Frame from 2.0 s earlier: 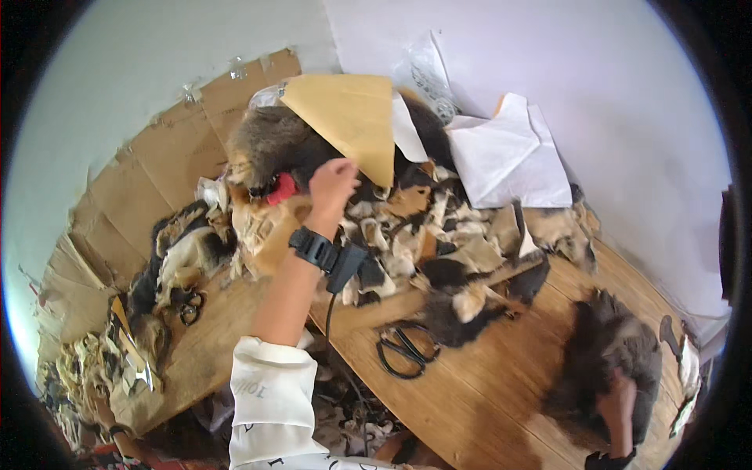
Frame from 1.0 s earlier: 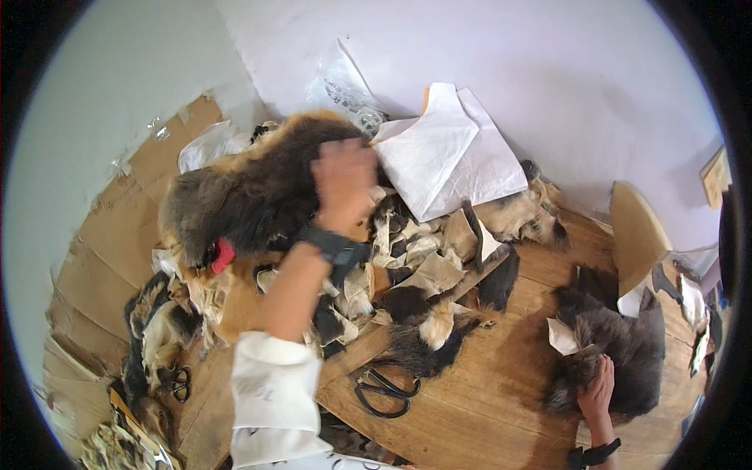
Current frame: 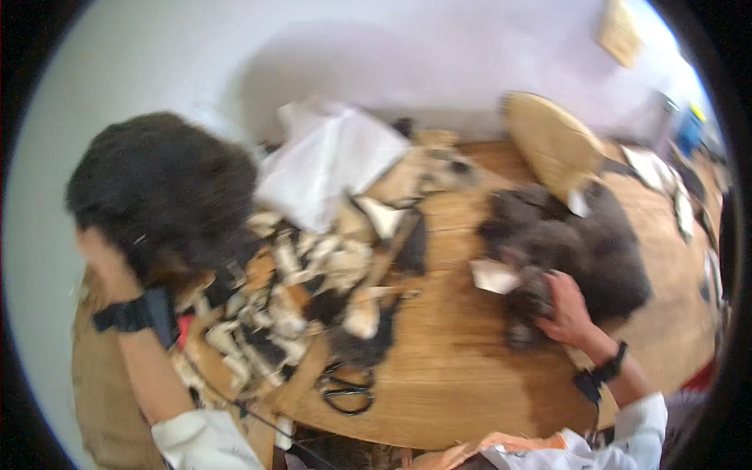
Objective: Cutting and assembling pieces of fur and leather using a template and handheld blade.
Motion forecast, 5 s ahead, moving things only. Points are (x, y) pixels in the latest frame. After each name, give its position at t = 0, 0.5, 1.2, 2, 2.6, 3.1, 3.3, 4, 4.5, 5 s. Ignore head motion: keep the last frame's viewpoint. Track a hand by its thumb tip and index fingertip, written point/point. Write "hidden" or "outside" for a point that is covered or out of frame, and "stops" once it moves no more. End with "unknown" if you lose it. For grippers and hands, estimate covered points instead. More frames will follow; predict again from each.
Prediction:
stack of dark cut fur panels: (570, 256) (596, 262) (563, 269) (185, 245) (205, 268) stops
large black and tan pelt with cream underside: (165, 194) (612, 120) (584, 177) (584, 177) (584, 177) (620, 175) (615, 174) (478, 95) (431, 206) (459, 190)
left hand: (99, 215)/(95, 196) (504, 74)/(513, 56) (519, 280)/(517, 267) (145, 281)/(145, 273) (401, 256)/(405, 245) (555, 177)/(562, 148) (546, 161)/(556, 145) (312, 22)/(298, 20) (221, 264)/(221, 235) (238, 248)/(252, 204)
right hand: (542, 318)/(548, 276) (624, 335)/(629, 301) (611, 249)/(606, 244) (250, 163)/(277, 125) (583, 272)/(579, 244) (714, 306)/(714, 300) (700, 290)/(699, 281) (594, 223)/(599, 205) (545, 208)/(546, 179) (609, 136)/(601, 118)

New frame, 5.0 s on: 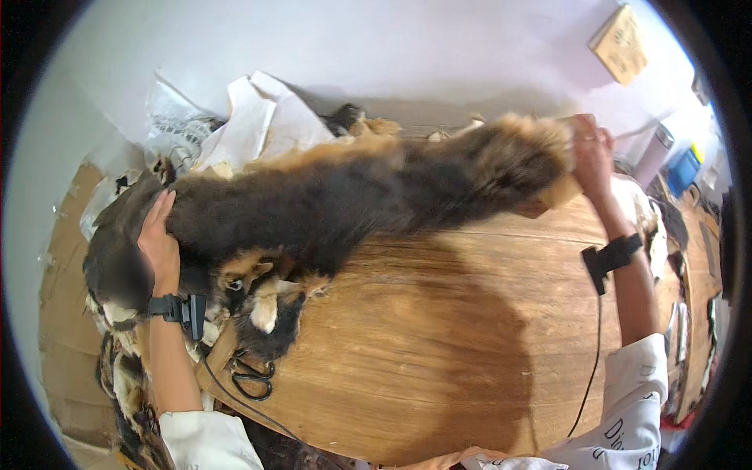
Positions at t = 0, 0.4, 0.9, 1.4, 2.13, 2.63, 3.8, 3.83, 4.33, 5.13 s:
large black and tan pelt with cream underside: (353, 200) (489, 251) (535, 261) (549, 257) (485, 302) (465, 318) (466, 324) (466, 324) (466, 324) (441, 347)
left hand: (161, 232)/(172, 191) (354, 270)/(366, 254) (315, 203)/(309, 185) (217, 203)/(211, 199) (317, 314)/(312, 291) (283, 362)/(276, 363) (330, 299)/(326, 269) (360, 318)/(359, 286) (364, 337)/(367, 308) (401, 435)/(421, 419)
right hand: (579, 156)/(574, 135) (671, 278)/(671, 273) (643, 248)/(642, 240) (659, 247)/(656, 233) (591, 418)/(581, 425) (601, 324)/(602, 292) (513, 332)/(523, 294) (506, 334)/(516, 294) (596, 301)/(599, 275) (504, 316)/(493, 287)

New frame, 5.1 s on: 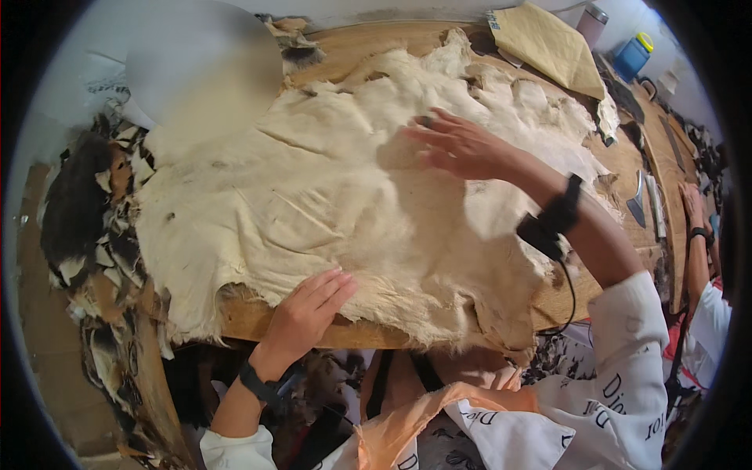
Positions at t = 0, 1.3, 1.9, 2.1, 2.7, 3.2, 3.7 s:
large black and tan pelt with cream underside: (364, 200) (371, 219) (379, 222) (383, 227) (374, 205) (385, 185) (406, 181)
left hand: (339, 312)/(354, 285) (376, 333)/(388, 324) (383, 355)/(398, 342) (428, 350)/(441, 339) (388, 295)/(386, 290) (356, 166)/(335, 132) (354, 177)/(334, 142)
right hand: (431, 157)/(413, 131) (393, 125)/(381, 103) (397, 122)/(387, 97) (387, 125)/(375, 102) (385, 130)/(377, 106) (385, 133)/(379, 109) (486, 100)/(486, 82)

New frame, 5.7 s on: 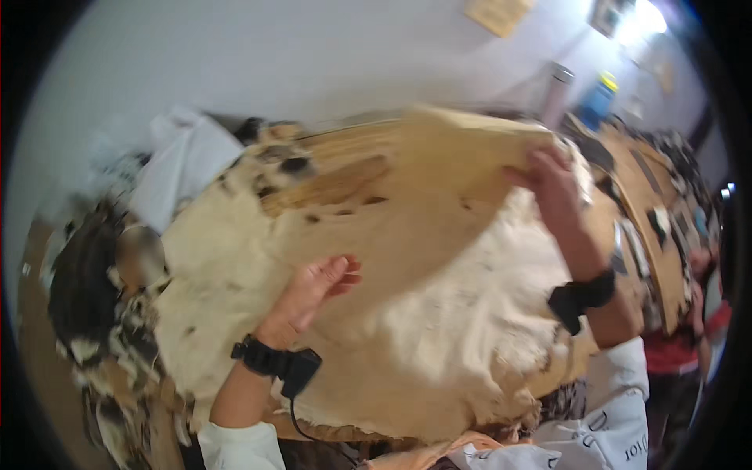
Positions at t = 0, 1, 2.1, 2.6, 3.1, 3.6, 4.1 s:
yellow paper template: (470, 153) (481, 319) (499, 285) (485, 280) (480, 281) (475, 280) (482, 283)
left hand: (329, 257)/(340, 255) (368, 420)/(359, 396) (389, 301)/(387, 278) (401, 300)/(399, 276) (407, 313)/(405, 290) (388, 312)/(385, 289) (460, 280)/(451, 247)
right hand: (530, 152)/(524, 148) (574, 223)/(560, 216) (600, 275)/(600, 269) (601, 270)/(601, 268) (523, 289)/(512, 258) (506, 283)/(496, 253) (500, 283)/(489, 255)

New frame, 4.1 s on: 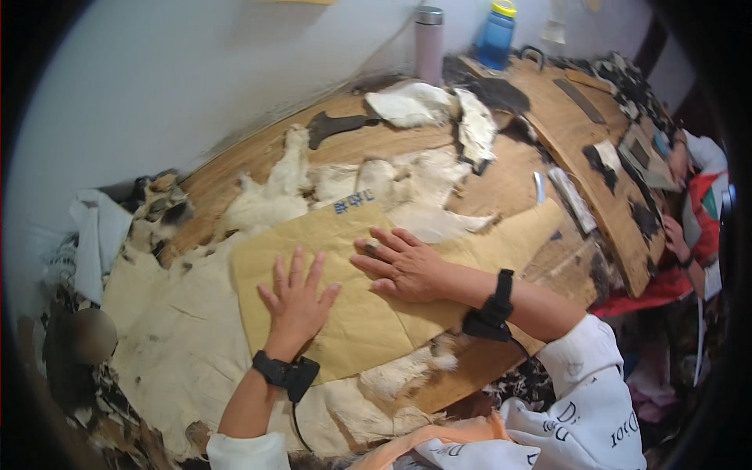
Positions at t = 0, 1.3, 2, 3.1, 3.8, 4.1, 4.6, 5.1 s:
yellow paper template: (358, 288) (353, 286) (362, 277) (370, 299) stops
large black and tan pelt with cream underside: (223, 317) (223, 317) (223, 317) (229, 314) (229, 303) (226, 302) (246, 323) (246, 323)
dark axe-shaped iron blade: (335, 126) (377, 31) (487, 190) (313, 272) (313, 270) (322, 267) stops
silver fan-shaped scraper: (539, 190) (539, 190) (539, 190) (539, 190) (539, 190) (539, 190) (539, 190) (545, 212)
left hand: (331, 291)/(316, 259) (350, 288)/(326, 253) (340, 271)/(321, 243) (350, 260)/(337, 239) (356, 268)/(345, 244) (359, 265)/(349, 240) (338, 261)/(332, 238) (414, 326)/(411, 288)
right hand: (374, 286)/(355, 258) (397, 73)/(403, 75) (517, 202)/(513, 194) (324, 202)/(327, 199) (318, 208)/(320, 200) (336, 200)/(336, 191) (460, 275)/(452, 243) (543, 233)/(540, 223)

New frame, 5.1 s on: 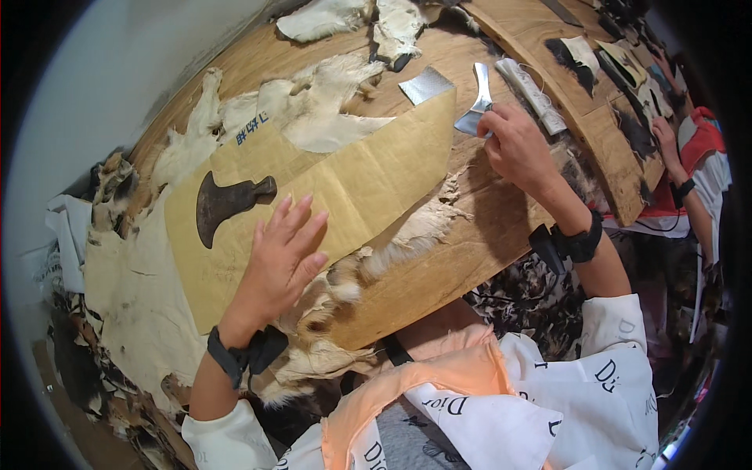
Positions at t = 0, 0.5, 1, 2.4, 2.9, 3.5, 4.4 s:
yellow paper template: (294, 194) (294, 194) (296, 181) (308, 188) stops
large black and tan pelt with cream underside: (159, 276) (159, 276) (165, 294) (163, 286) (163, 286) (163, 286) (187, 287)
silver fan-shaped scraper: (479, 106) (476, 99) (478, 111) (478, 111) (479, 101) (501, 36) (335, 203)
left hand: (318, 255)/(313, 212) (330, 260)/(326, 224) (304, 217)/(308, 220) (339, 254)/(358, 223) (330, 271)/(347, 250) (353, 265)/(368, 245) (140, 366)/(137, 373)
right hand: (487, 134)/(481, 122) (465, 104)/(488, 95) (365, 262)/(348, 242) (419, 243)/(387, 226) (486, 112)/(491, 103) (490, 49)/(499, 46) (358, 203)/(349, 191)

